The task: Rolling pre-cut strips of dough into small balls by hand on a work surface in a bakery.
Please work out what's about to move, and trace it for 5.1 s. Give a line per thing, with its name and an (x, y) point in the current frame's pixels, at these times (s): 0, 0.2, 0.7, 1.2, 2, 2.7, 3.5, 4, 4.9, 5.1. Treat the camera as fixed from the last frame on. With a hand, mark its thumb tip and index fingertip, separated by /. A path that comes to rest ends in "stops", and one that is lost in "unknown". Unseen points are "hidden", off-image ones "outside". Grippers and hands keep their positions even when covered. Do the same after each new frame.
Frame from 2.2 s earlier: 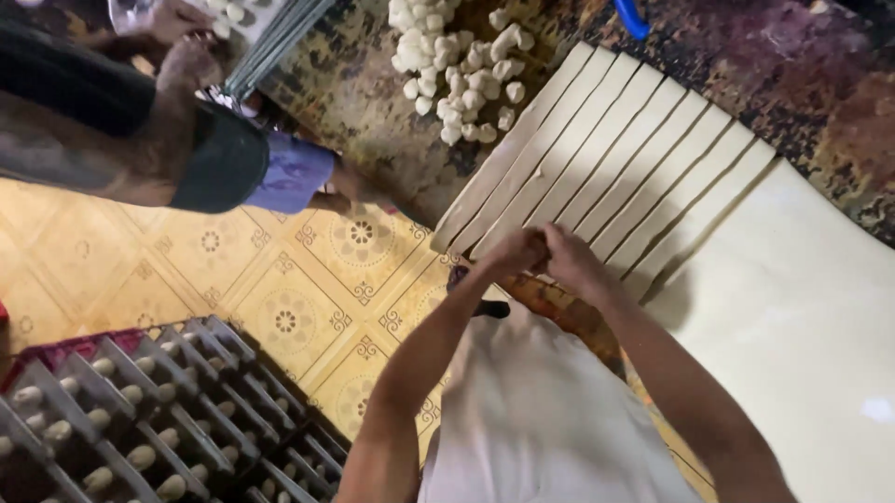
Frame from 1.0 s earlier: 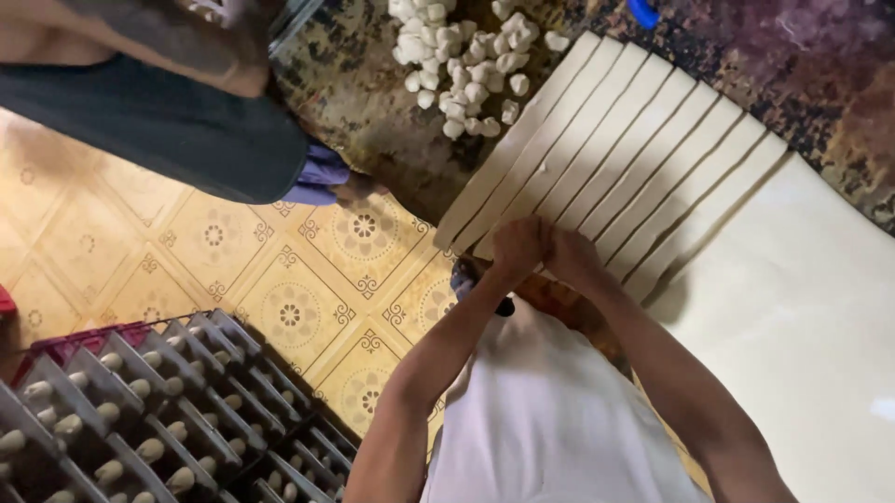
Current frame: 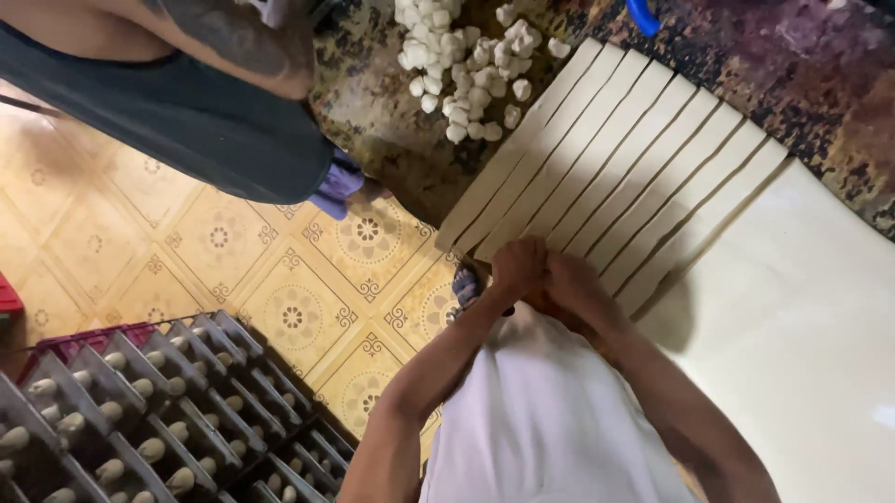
long dough strip: (513, 142) (513, 142) (513, 142) (513, 142) (513, 142) (531, 147) (447, 175) (479, 271) (631, 222) (640, 224)
left hand: (546, 246)/(534, 254) (530, 210)/(520, 218) (518, 260)/(516, 248) (510, 193)/(515, 181) (517, 89)/(527, 78) (575, 66)/(579, 50) (379, 200)/(364, 192) (422, 230)/(407, 214) (507, 233)/(500, 248) (493, 193)/(478, 180)
right hand: (542, 278)/(543, 269) (524, 290)/(532, 293) (569, 284)/(575, 302) (564, 240)/(566, 238) (567, 209)/(568, 204) (493, 151)/(494, 151) (478, 165)/(488, 162) (558, 275)/(544, 242) (503, 281)/(515, 274) (496, 267)/(507, 244)

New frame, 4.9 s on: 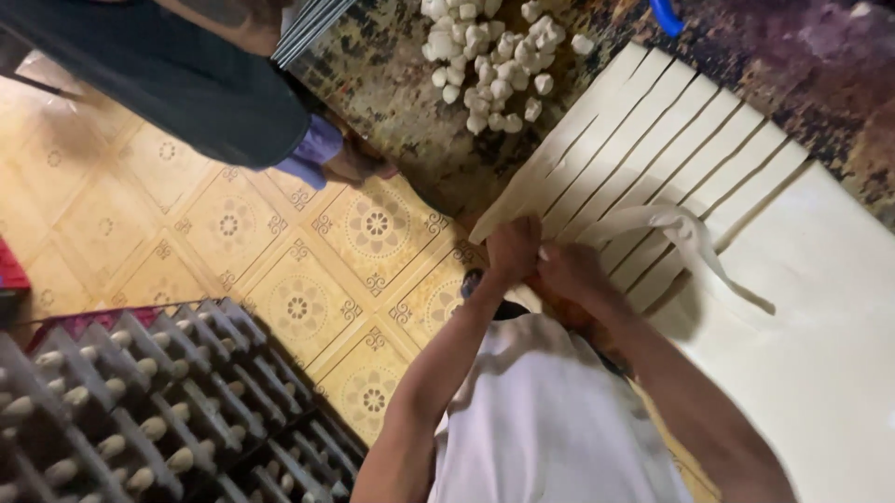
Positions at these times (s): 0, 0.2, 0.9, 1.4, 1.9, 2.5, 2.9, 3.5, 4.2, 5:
long dough strip: (657, 217) (670, 217) (675, 206) (673, 217) (687, 221) (675, 222) (677, 228) (678, 239) (679, 244) (683, 251)
left hand: (533, 220)/(525, 235) (523, 178)/(508, 164) (526, 185)/(511, 193) (548, 238)/(537, 248) (537, 188)/(529, 165) (529, 178)/(516, 179) (556, 247)/(544, 235) (546, 220)/(526, 201) (550, 228)/(551, 210) (560, 220)/(550, 207)
right hand: (529, 265)/(541, 260) (524, 249)/(536, 228) (522, 255)/(531, 243) (542, 270)/(549, 243) (553, 212)/(554, 211) (533, 251)/(533, 241) (564, 259)/(560, 233) (555, 233)/(555, 202) (558, 229)/(559, 212) (563, 234)/(569, 205)

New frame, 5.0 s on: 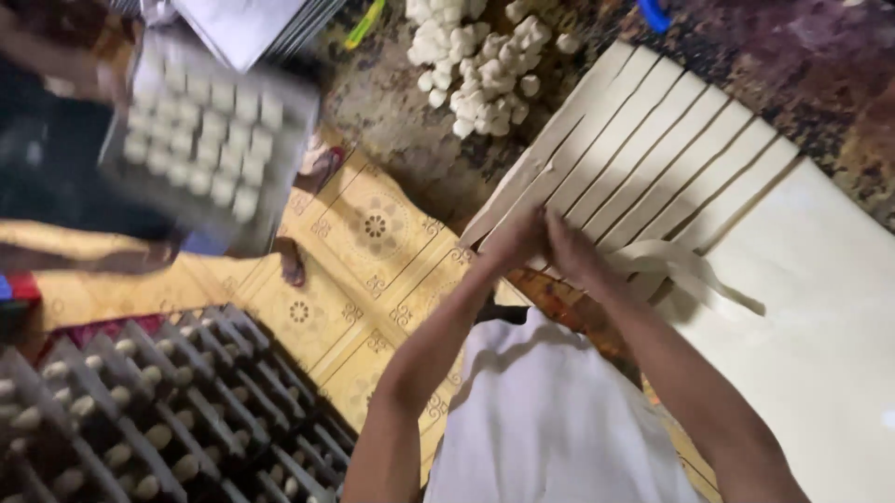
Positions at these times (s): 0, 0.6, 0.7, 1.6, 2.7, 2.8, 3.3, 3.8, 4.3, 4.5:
long dough strip: (663, 254) (659, 267) (668, 264) (667, 269) (663, 277) (660, 274) (655, 281) (656, 279) (657, 293) (654, 289)
left hand: (540, 228)/(530, 215) (522, 169)/(502, 154) (538, 197)/(524, 177) (555, 244)/(547, 227) (532, 192)/(527, 211) (519, 170)/(509, 169) (557, 229)/(545, 236) (556, 213)/(543, 233) (558, 250)/(552, 249) (558, 251)/(549, 248)
right hand: (541, 243)/(546, 214) (525, 242)/(537, 238) (544, 220)/(556, 209) (550, 253)/(553, 232) (535, 242)/(549, 245) (542, 238)/(553, 228) (551, 262)/(554, 235) (556, 254)/(557, 249) (555, 260)/(567, 238) (556, 266)/(568, 263)

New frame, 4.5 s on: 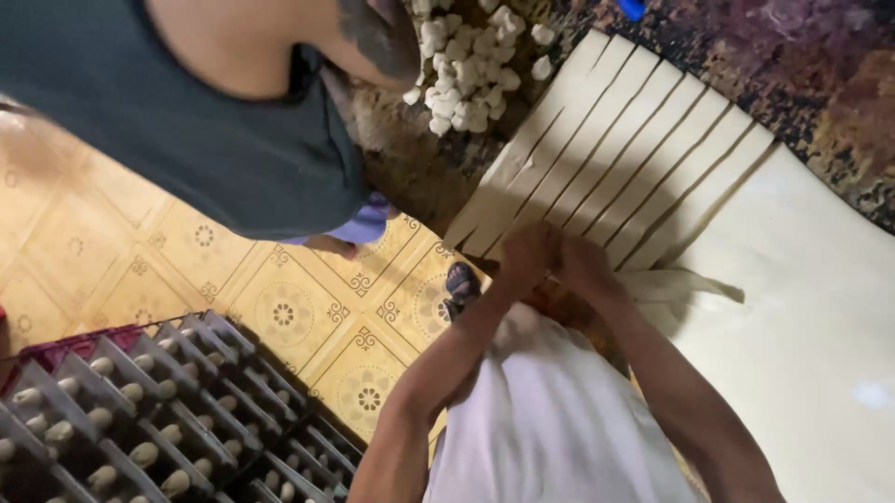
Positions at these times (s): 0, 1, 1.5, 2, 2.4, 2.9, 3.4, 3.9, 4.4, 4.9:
long dough strip: (650, 284) (654, 283) (654, 288) (651, 295) (658, 295) (643, 281) (656, 295) (653, 294) (622, 300) (539, 245)
left hand: (552, 247)/(543, 244) (535, 191)/(526, 208) (567, 232)/(563, 239) (520, 165)/(503, 165) (566, 234)/(554, 244) (521, 170)/(512, 174) (559, 238)/(550, 238) (556, 221)/(543, 239) (546, 245)/(538, 217) (518, 186)/(509, 205)
right hand: (551, 263)/(562, 259) (536, 251)/(547, 252) (570, 260)/(565, 236) (548, 242)/(552, 236) (555, 263)/(562, 237) (498, 257)/(512, 251) (557, 264)/(561, 231) (551, 268)/(559, 258) (526, 245)/(531, 225) (531, 260)/(532, 254)

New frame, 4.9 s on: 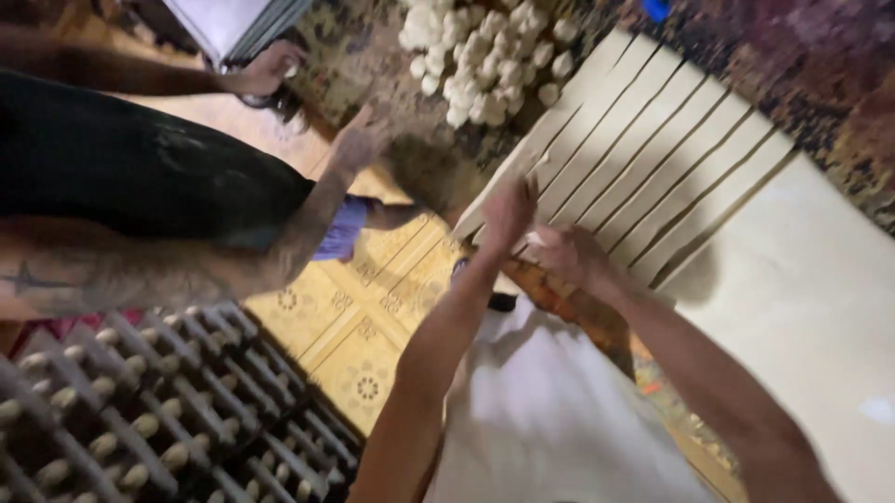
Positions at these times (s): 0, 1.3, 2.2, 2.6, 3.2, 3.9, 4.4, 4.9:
long dough strip: (545, 240) (550, 249) (547, 255) (562, 206) (542, 239) (543, 234) (557, 219) (550, 219)
left hand: (528, 181)/(518, 201) (552, 222)/(541, 231) (551, 254)/(542, 233) (535, 169)/(510, 133) (531, 198)/(526, 212) (539, 226)/(526, 231) (547, 212)/(546, 217) (528, 223)/(529, 186)
right hand: (537, 255)/(539, 249) (558, 246)/(551, 223) (540, 254)/(545, 242) (546, 216)/(553, 202) (540, 249)/(541, 241) (539, 254)/(548, 245) (555, 230)/(560, 231) (541, 236)/(543, 209)

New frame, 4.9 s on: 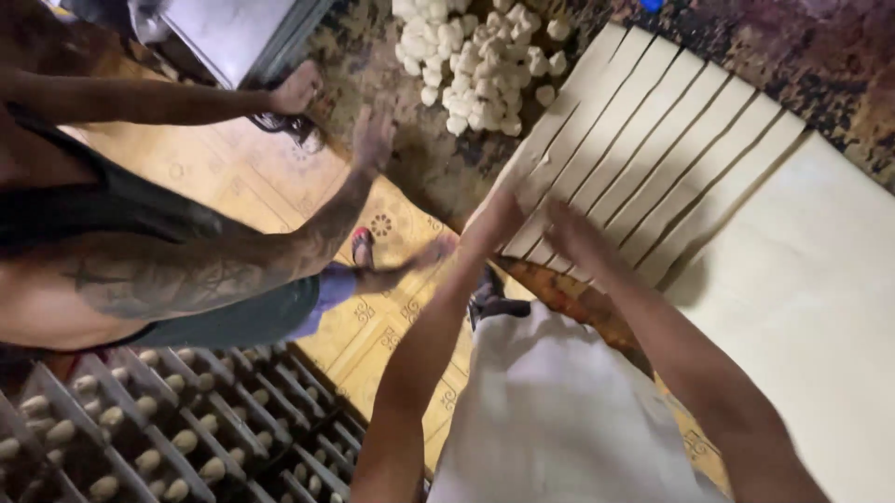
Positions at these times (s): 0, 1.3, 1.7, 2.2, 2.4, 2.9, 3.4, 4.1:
long dough strip: (551, 217) (543, 239) (554, 221) (540, 247) (547, 211) (546, 245) hidden hidden
left hand: (532, 222)/(531, 185) (540, 203)/(532, 223) (533, 192)/(518, 164) (539, 211)/(523, 229) (510, 149)/(485, 129) (546, 243)/(535, 243) (510, 147)/(480, 109) (565, 196)/(565, 191)
right hand: (543, 234)/(542, 207) (549, 246)/(551, 240) (543, 242)/(548, 204) (527, 257)/(534, 241) (540, 227)/(546, 211) (545, 264)/(550, 245) (532, 248)/(544, 242) (624, 248)/(623, 249)

